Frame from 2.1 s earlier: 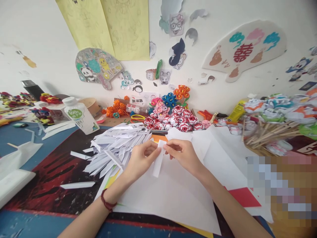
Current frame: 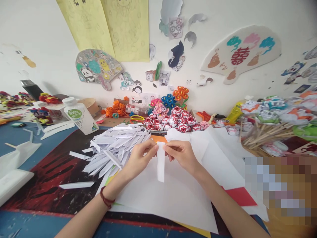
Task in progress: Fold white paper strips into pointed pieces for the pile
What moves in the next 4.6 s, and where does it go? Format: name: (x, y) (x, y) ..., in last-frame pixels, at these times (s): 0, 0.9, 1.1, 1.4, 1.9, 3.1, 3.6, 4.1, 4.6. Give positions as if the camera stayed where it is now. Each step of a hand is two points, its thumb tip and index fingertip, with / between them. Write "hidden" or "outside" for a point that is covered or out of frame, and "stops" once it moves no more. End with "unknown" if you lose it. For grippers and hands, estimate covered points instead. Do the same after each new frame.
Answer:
white folded paper strip: (161, 162) (161, 161) (162, 163) (169, 151) (168, 151) (162, 155) (163, 157) (161, 156) (163, 159)
left hand: (159, 147)/(159, 154) (161, 150)/(159, 159) (162, 150)/(160, 160) (164, 153)/(161, 162) (161, 149)/(162, 154) (154, 146)/(154, 149) (152, 153)/(158, 148) (155, 143)/(154, 144) (158, 145)/(156, 149)
right hand: (165, 147)/(165, 155) (163, 145)/(162, 150) (163, 145)/(163, 149) (175, 135)/(175, 138) (176, 135)/(177, 140) unknown

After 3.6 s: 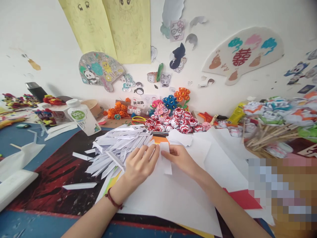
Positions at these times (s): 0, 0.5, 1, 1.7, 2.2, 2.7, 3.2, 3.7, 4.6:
white folded paper strip: (165, 158) (163, 157) (166, 160) (168, 160) (167, 161) (168, 161) (168, 160) (167, 162) (166, 168)
left hand: (154, 154)/(160, 149) (157, 144)/(157, 145) (160, 146)/(158, 150) (159, 146)/(160, 149) (160, 147)/(159, 149) (159, 146)/(159, 149) (157, 145)/(158, 149) (158, 147)/(159, 151) (159, 151)/(159, 156)
right hand: (162, 151)/(162, 157) (164, 150)/(174, 159) (163, 152)/(174, 159) (163, 151)/(166, 160) (162, 152)/(163, 160) (163, 152)/(169, 162) (163, 152)/(172, 162) (163, 153)/(172, 163) (161, 154)/(176, 158)

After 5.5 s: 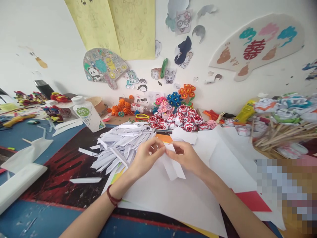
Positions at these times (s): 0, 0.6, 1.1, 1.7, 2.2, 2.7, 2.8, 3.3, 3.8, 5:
white folded paper strip: (172, 163) (169, 141) (168, 136) (169, 135) (170, 135) (166, 134) (168, 133) (169, 134) (172, 138) (173, 135)
left hand: (165, 147)/(164, 149) (157, 138)/(155, 140) (169, 152)/(167, 154) (163, 150)/(165, 141) (160, 154)/(167, 151) (164, 147)/(163, 136) (164, 146)/(160, 132) (164, 145)/(163, 149) (165, 146)/(161, 152) (166, 146)/(163, 155)
right hand: (166, 151)/(166, 153) (172, 145)/(171, 146) (174, 140)/(173, 131) (170, 144)/(170, 150) (171, 142)/(171, 149) (171, 144)/(171, 150) (170, 145)/(169, 149) (168, 147)/(165, 148) (167, 148)/(165, 150) (170, 146)/(170, 150)

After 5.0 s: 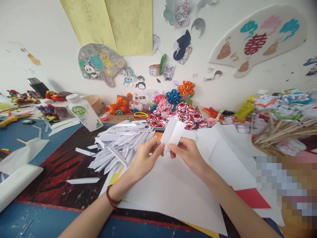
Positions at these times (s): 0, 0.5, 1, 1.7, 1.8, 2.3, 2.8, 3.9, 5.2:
white folded paper strip: (172, 134) (174, 133) (174, 139) (166, 152) (167, 152) (167, 151) (168, 154) (169, 156) (167, 163)
left hand: (165, 145)/(162, 154) (166, 147)/(164, 156) (166, 147)/(164, 157) (158, 147)/(161, 140) (159, 148)/(164, 141) (160, 140)/(161, 142) (162, 142)/(161, 145) (162, 143)/(162, 146) (163, 146)/(163, 152)
right hand: (169, 144)/(169, 149) (170, 143)/(170, 148) (170, 141)/(170, 147) (163, 151)/(165, 157) (163, 150)/(166, 155) (164, 151)/(167, 157) (165, 151)/(166, 155) (165, 149)/(170, 156) (164, 154)/(169, 159)

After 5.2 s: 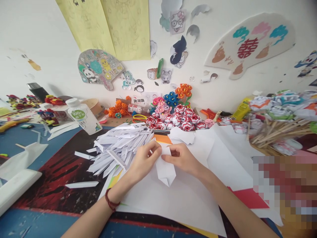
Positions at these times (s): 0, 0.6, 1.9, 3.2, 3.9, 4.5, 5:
white folded paper strip: (165, 165) (166, 165) (164, 164) (168, 142) (165, 135) (163, 135) (166, 137)
left hand: (161, 148)/(161, 154) (160, 151)/(158, 157) (162, 153)/(161, 158) (157, 144)/(155, 146) (158, 150)/(164, 142) (161, 146)/(158, 139) (160, 144)/(157, 151)
right hand: (162, 156)/(167, 161) (162, 153)/(161, 157) (171, 142)/(170, 146) (172, 140)/(171, 132) (169, 141)/(170, 147) (168, 143)/(168, 149) (164, 149)/(160, 146)

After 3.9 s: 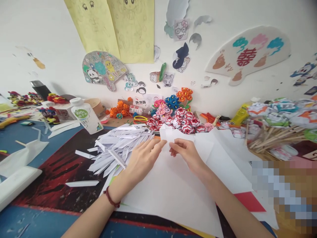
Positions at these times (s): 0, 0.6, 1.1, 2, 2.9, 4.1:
white folded paper strip: (166, 137) (165, 136) (167, 138) (170, 142) (171, 141) (170, 146)
left hand: (159, 151)/(165, 143) (162, 148)/(160, 140) (162, 146)/(158, 152) (163, 147)/(161, 152) (163, 147)/(162, 155) (159, 147)/(158, 152)
right hand: (170, 142)/(171, 149) (169, 145)/(169, 150) (165, 150)/(162, 148) (166, 150)/(164, 151) (168, 149)/(165, 151) (176, 139)/(174, 141)

